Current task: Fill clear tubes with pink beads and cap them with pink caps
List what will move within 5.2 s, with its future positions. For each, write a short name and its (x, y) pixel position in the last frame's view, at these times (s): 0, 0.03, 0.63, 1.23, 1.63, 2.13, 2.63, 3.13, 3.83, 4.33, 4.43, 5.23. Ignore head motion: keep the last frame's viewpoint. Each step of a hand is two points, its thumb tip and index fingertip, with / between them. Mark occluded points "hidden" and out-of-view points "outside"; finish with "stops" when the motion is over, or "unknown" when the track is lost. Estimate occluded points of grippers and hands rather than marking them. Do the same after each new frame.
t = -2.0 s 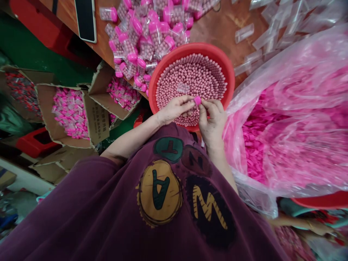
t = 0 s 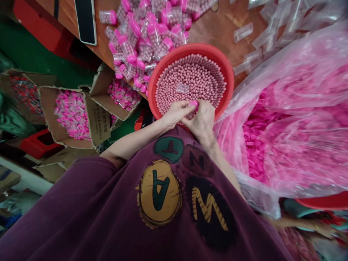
clear tube with pink beads: (191, 110) (191, 110) (168, 99) hidden hidden hidden hidden hidden hidden hidden hidden hidden
pink cap: (194, 104) (193, 104) (170, 93) hidden hidden hidden hidden hidden hidden hidden hidden hidden
clear tube with pink beads: (183, 88) (183, 88) (179, 88) (178, 98) (180, 99) (190, 102) (203, 104) (202, 111) (184, 103) (174, 102) (175, 102) (185, 107)
pink cap: hidden hidden hidden hidden hidden hidden hidden (268, 125) (190, 107) (186, 100) (188, 101) (194, 100)
left hand: (202, 102)/(197, 107) (201, 102)/(197, 107) (173, 95)/(173, 97) (165, 93)/(165, 85) (185, 103)/(186, 100) (178, 103)/(181, 105) (197, 110)/(200, 102) (205, 97)/(205, 106) (187, 88)/(192, 94) (177, 90)/(180, 92) (178, 90)/(181, 94) (190, 95)/(190, 100)
right hand: (180, 113)/(190, 102) (180, 114)/(190, 103) (171, 107)/(176, 96) (177, 98)/(180, 97) (175, 107)/(174, 101) (195, 117)/(191, 111) (241, 138)/(247, 139) (257, 122)/(267, 121) (188, 109)/(189, 107) (185, 98)/(186, 101) (188, 95)/(190, 99) (194, 102)/(192, 96)

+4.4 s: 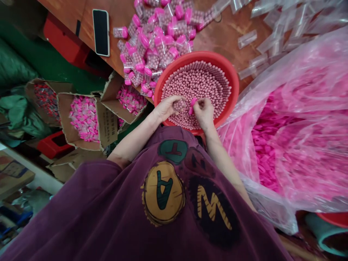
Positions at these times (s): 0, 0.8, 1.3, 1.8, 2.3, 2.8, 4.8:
clear tube with pink beads: (180, 106) (190, 111) (192, 113) (194, 114) (199, 117) (197, 117) hidden
pink cap: (193, 105) (199, 105) (198, 105) (199, 108) (202, 110) (200, 110) hidden
left hand: (183, 95)/(186, 98) (195, 100)/(195, 105) (197, 106)/(201, 104) (202, 107)/(201, 109) (204, 110)/(202, 111) (205, 110)/(202, 113) (160, 55)/(148, 48)
right hand: (193, 100)/(195, 103) (199, 106)/(197, 100) (202, 106)/(198, 105) (201, 114)/(196, 110) (190, 118)/(198, 107) (188, 118)/(195, 106) unknown

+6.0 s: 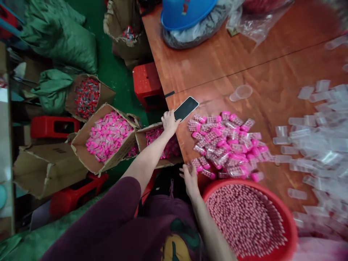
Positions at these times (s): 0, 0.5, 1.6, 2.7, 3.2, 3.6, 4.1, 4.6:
smartphone in white case: (185, 109) (188, 108) (180, 96) stops
bunch of pink-capped bead tubes: (226, 145) (226, 145) (228, 146) (225, 141) (227, 141) (221, 139) (220, 136) (217, 133)
left hand: (178, 119)/(174, 111) (181, 116)/(180, 104) (189, 136)/(187, 128) (185, 162)/(192, 158) (183, 165)/(183, 156) (194, 171)/(202, 170) (194, 167)/(196, 162) (200, 168)/(207, 167)
right hand: (183, 163)/(188, 159) (197, 169)/(197, 168) (192, 144)/(203, 138) (233, 172)/(248, 173) (208, 159)/(223, 153) (215, 154)/(219, 150) (233, 169)/(247, 167) (209, 154)/(218, 153)

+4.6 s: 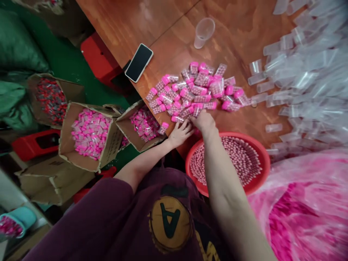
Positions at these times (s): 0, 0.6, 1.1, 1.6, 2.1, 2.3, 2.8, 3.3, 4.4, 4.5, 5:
bunch of pink-capped bead tubes: (193, 93) (198, 92) (198, 92) (203, 91) (204, 91) (193, 97) (186, 101) (206, 94) (213, 95) (210, 98) (155, 118)
left hand: (186, 133)/(194, 130) (151, 109)/(152, 108) (168, 92)/(168, 85) (151, 107)/(151, 106) (204, 85)/(199, 70) (187, 98)/(185, 86) (144, 117)/(144, 116) (173, 95)/(171, 87) (232, 88)/(228, 78) (221, 91)/(219, 83) (151, 117)/(147, 110)
right hand: (191, 118)/(200, 114) (158, 127)/(159, 119) (162, 118)/(168, 109) (169, 120)/(172, 113) (200, 103)/(214, 101) (188, 111)/(198, 103) (155, 128)/(155, 117) (175, 109)/(179, 97) (228, 98)/(240, 98) (221, 100)/(233, 99) (159, 122)/(167, 113)

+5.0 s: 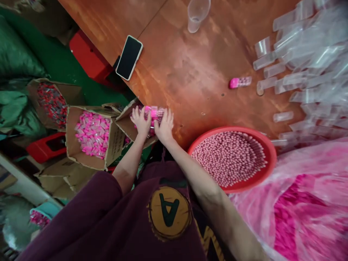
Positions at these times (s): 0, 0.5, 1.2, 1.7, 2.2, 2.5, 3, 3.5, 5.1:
bunch of pink-capped bead tubes: (154, 115) (147, 119) (147, 119) (147, 119) (147, 119) (147, 119) (150, 117) hidden (145, 133)
right hand: (156, 120)/(164, 110) (227, 91)/(246, 76) (161, 126)/(161, 114) (163, 148)/(163, 142) (173, 145)/(178, 133) (174, 150)/(177, 138) stops

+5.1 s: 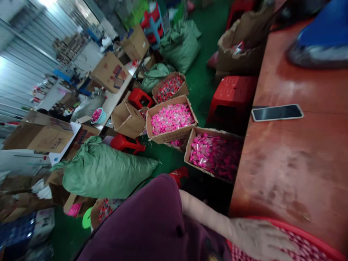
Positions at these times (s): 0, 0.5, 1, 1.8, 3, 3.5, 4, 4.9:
left hand: (232, 222)/(273, 250) (242, 244)/(246, 245) (251, 240)/(243, 239) (267, 256)/(269, 255) outside outside unknown

